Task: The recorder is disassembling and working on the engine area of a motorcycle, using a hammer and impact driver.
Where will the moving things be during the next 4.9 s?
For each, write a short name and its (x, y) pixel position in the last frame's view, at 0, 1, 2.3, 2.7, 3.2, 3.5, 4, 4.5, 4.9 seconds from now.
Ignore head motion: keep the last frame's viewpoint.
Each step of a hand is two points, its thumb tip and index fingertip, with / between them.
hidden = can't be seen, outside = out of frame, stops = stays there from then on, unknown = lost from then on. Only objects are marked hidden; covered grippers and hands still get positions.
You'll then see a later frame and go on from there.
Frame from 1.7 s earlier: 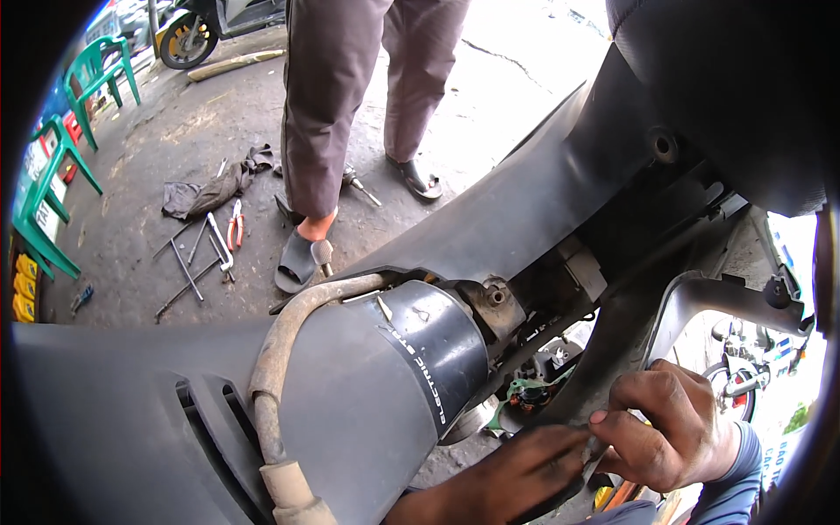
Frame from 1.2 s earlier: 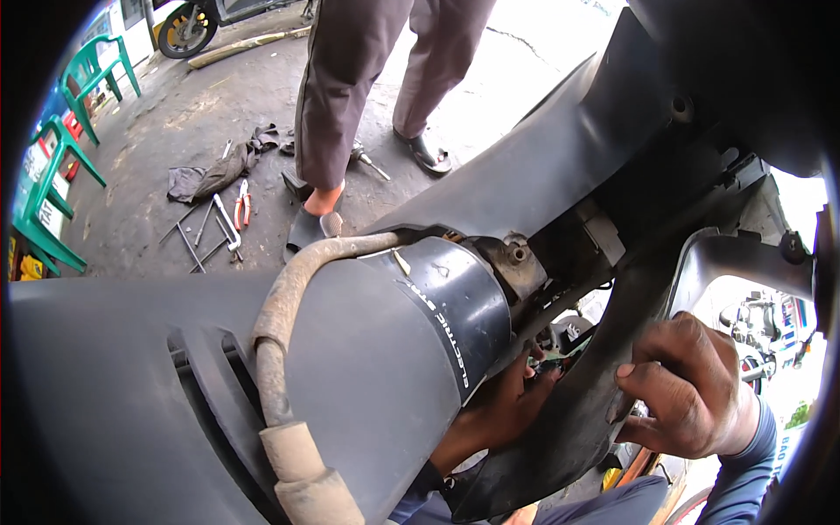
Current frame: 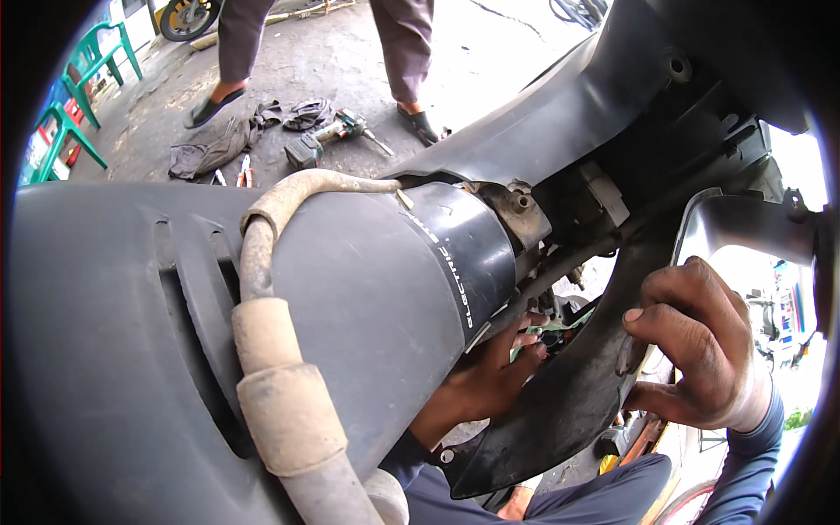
black plastic motorcycle side panel: (610, 341) (606, 343) (633, 176) (630, 158) (609, 264) (606, 289) (609, 305) (607, 306) (590, 295)
left hand: (539, 349)/(529, 298) (558, 345)/(567, 310) (576, 318)/(573, 296) (568, 311)/(570, 285) (568, 284)/(575, 249) (557, 298)/(565, 270) (561, 303)/(575, 282) (570, 305)/(586, 290) (569, 315)/(589, 292)
right hand: (618, 399)/(638, 310) (624, 367)/(633, 301) (573, 293)/(601, 233) (566, 243)/(582, 177) (625, 349)/(627, 288) (606, 332)/(629, 292) (611, 340)/(632, 288) (616, 343)/(635, 293) (607, 333)/(626, 300)

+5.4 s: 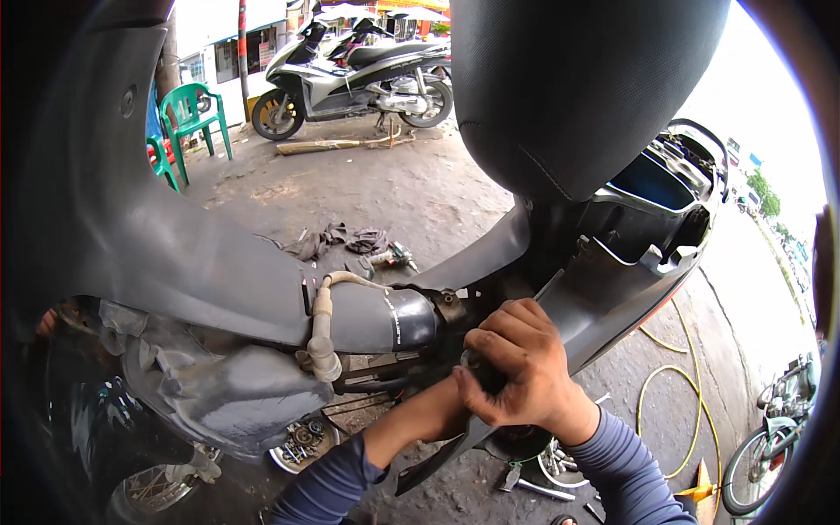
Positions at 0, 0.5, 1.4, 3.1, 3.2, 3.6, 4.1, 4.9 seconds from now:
black plastic motorcycle side panel: (591, 315) (584, 316) (569, 313) (588, 287) stops
metal bowl of sockets and wrenches: (564, 461) (564, 461) (564, 461) (564, 461) (564, 461) (574, 445) (696, 493) outside
left hand: (477, 409)/(489, 399) (440, 273)/(442, 264) outside (536, 505)/(530, 506) (533, 500)/(527, 501) (531, 482)/(527, 469) (651, 487)/(649, 481) (601, 503)/(600, 502)
right hand: (468, 370)/(477, 349) (460, 339)/(480, 332) (468, 330)/(469, 324) (630, 519)/(644, 520) (632, 524)/outside (646, 475)/(649, 473) outside (648, 519)/(646, 521)

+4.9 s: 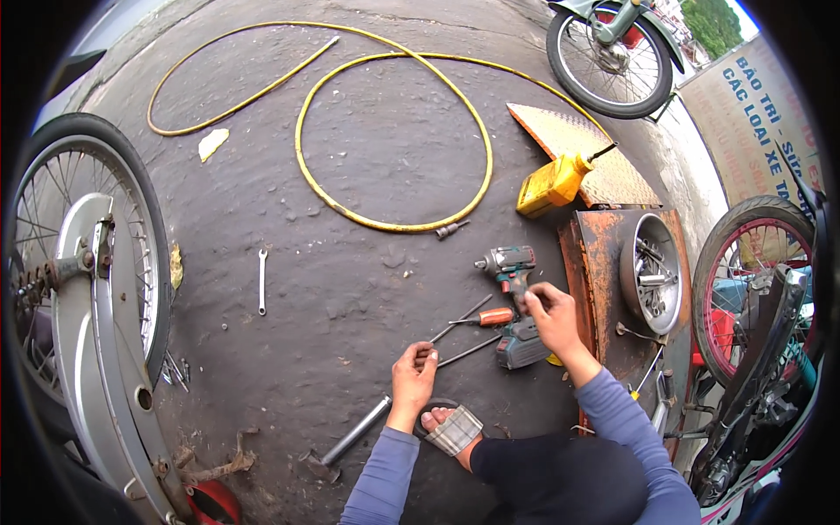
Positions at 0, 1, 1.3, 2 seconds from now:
cordless impact driver: (516, 299) (519, 293) (510, 336) hidden
small metal socket: (421, 357) (442, 453) (447, 515) hidden
left hand: (432, 353)/(430, 346) (457, 452)/(447, 445) (463, 504)/(457, 505) unknown
right hand: (524, 300)/(524, 295) (514, 270)/(527, 284) (497, 319)/(510, 324) unknown

